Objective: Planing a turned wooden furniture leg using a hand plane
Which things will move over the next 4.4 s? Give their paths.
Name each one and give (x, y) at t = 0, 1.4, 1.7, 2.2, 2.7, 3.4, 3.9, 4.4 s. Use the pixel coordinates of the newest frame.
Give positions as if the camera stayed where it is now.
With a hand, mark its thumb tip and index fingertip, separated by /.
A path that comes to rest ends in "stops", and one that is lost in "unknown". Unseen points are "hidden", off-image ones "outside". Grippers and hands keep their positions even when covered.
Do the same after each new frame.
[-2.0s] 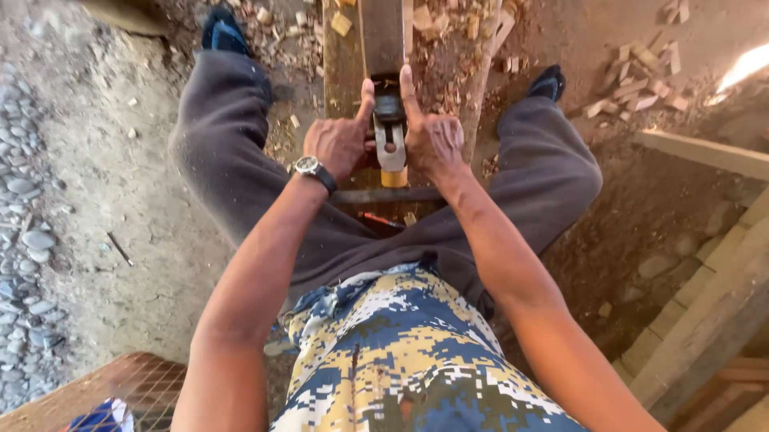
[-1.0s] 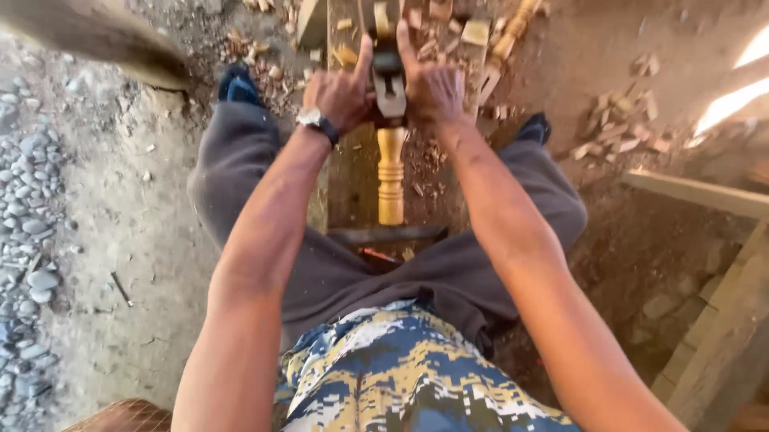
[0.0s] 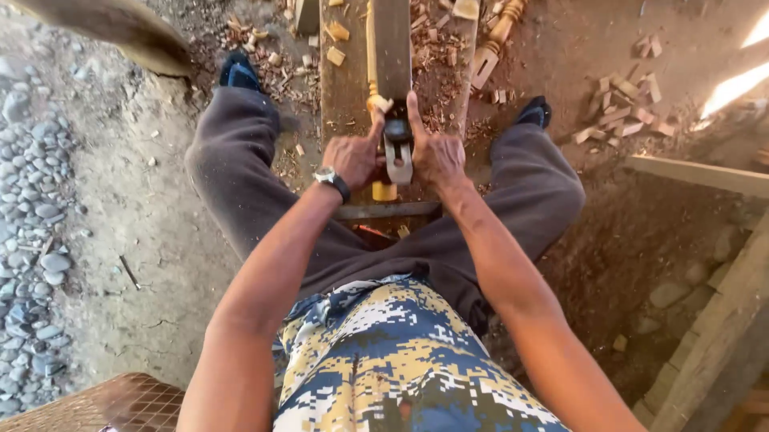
long wooden hand plane: (395, 116) (401, 23) (401, 129) (397, 29) (397, 25) (394, 41) (398, 72) (408, 70)
left hand: (382, 157)/(379, 106) (389, 68)/(376, 9) (389, 168)/(386, 114) (385, 78)/(374, 23) (381, 78)/(374, 19) (383, 16)/(390, 39) (383, 109)/(378, 51) (382, 112)/(388, 61)
right hand: (420, 133)/(411, 90) (391, 60)/(429, 1) (429, 149)/(420, 111) (405, 65)/(421, 20) (388, 67)/(423, 15) (423, 39)/(431, 18) (398, 94)/(424, 49) (423, 94)/(427, 63)

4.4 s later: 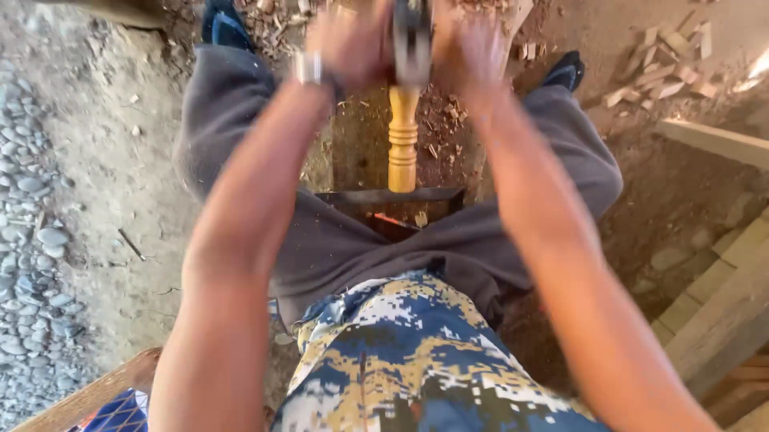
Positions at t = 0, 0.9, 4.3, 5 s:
long wooden hand plane: (410, 18) (471, 113) (463, 131) (463, 131)
turned wooden furniture leg: (404, 102) (370, 37) (380, 169) (369, 59)
left hand: (380, 71)/(385, 8) (376, 222)/(352, 198) (380, 324)/(387, 332) (332, 218)/(321, 176)
right hand: (428, 49)/(433, 9) (450, 161)/(481, 109) (436, 104)/(435, 96) (474, 205)/(490, 196)

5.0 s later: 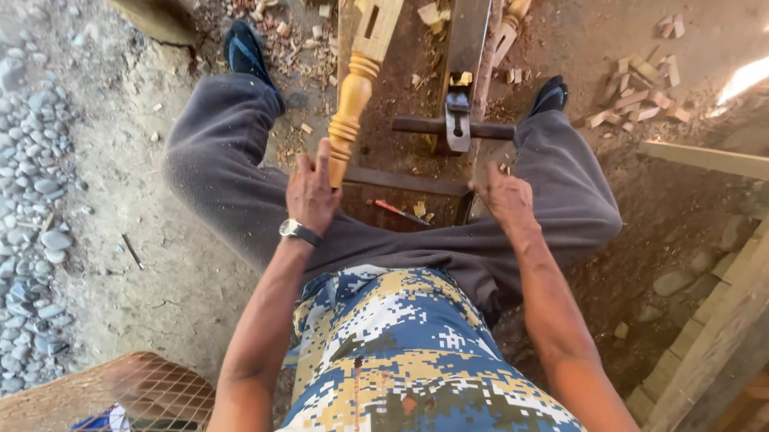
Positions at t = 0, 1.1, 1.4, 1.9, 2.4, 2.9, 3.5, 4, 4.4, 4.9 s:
long wooden hand plane: (459, 86) (415, 46) (505, 83) (567, 137) (429, 63) (404, 63) (411, 15) outside (410, 38) outside
turned wooden furniture leg: (374, 26) (409, 147) (409, 147) (423, 31) (422, 96) stops
left hand: (331, 187)/(322, 136) (411, 181)/(386, 112) (385, 98)/(352, 65) (409, 116)/(394, 71) (344, 111)/(343, 69) (370, 98)/(383, 53) (393, 35)/outside (381, 3)/outside (392, 81)/(396, 24) (386, 1)/(375, 4)
right hand: (472, 186)/(488, 177) (406, 131)/(422, 61) (466, 159)/(503, 99) (506, 202)/(558, 160) (424, 133)/(437, 79) (389, 116)/(433, 47) (429, 15)/outside outside (395, 73)/(432, 14) outside

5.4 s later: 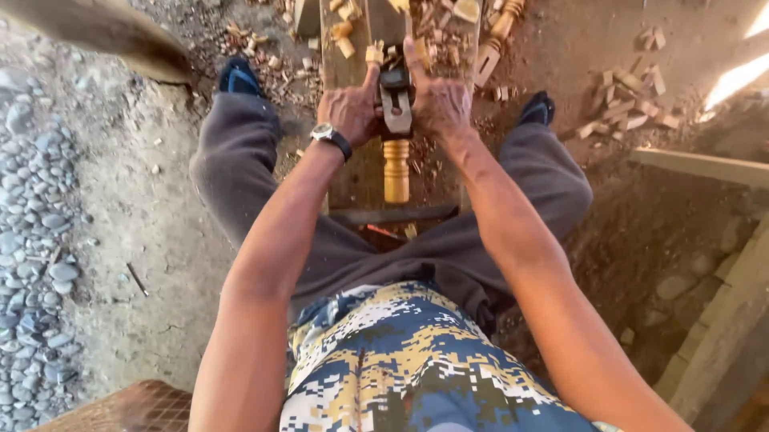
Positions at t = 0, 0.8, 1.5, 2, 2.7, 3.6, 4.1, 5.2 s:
long wooden hand plane: (393, 65) (400, 15) (397, 48) (395, 38) (398, 36) (390, 87) (395, 34) (399, 23)
left hand: (369, 104)/(370, 69) (367, 37)/outside (396, 80)/(379, 24) (375, 69)/(369, 35) (387, 54)/(370, 12) (366, 118)/(371, 76) (373, 49)/(370, 24) (383, 45)/(365, 24)
right hand: (388, 88)/(412, 38) (389, 35)/outside (397, 58)/(418, 13) (377, 75)/(416, 0) (381, 65)/(428, 17) (388, 105)/(408, 72) (409, 48)/(418, 7) unknown

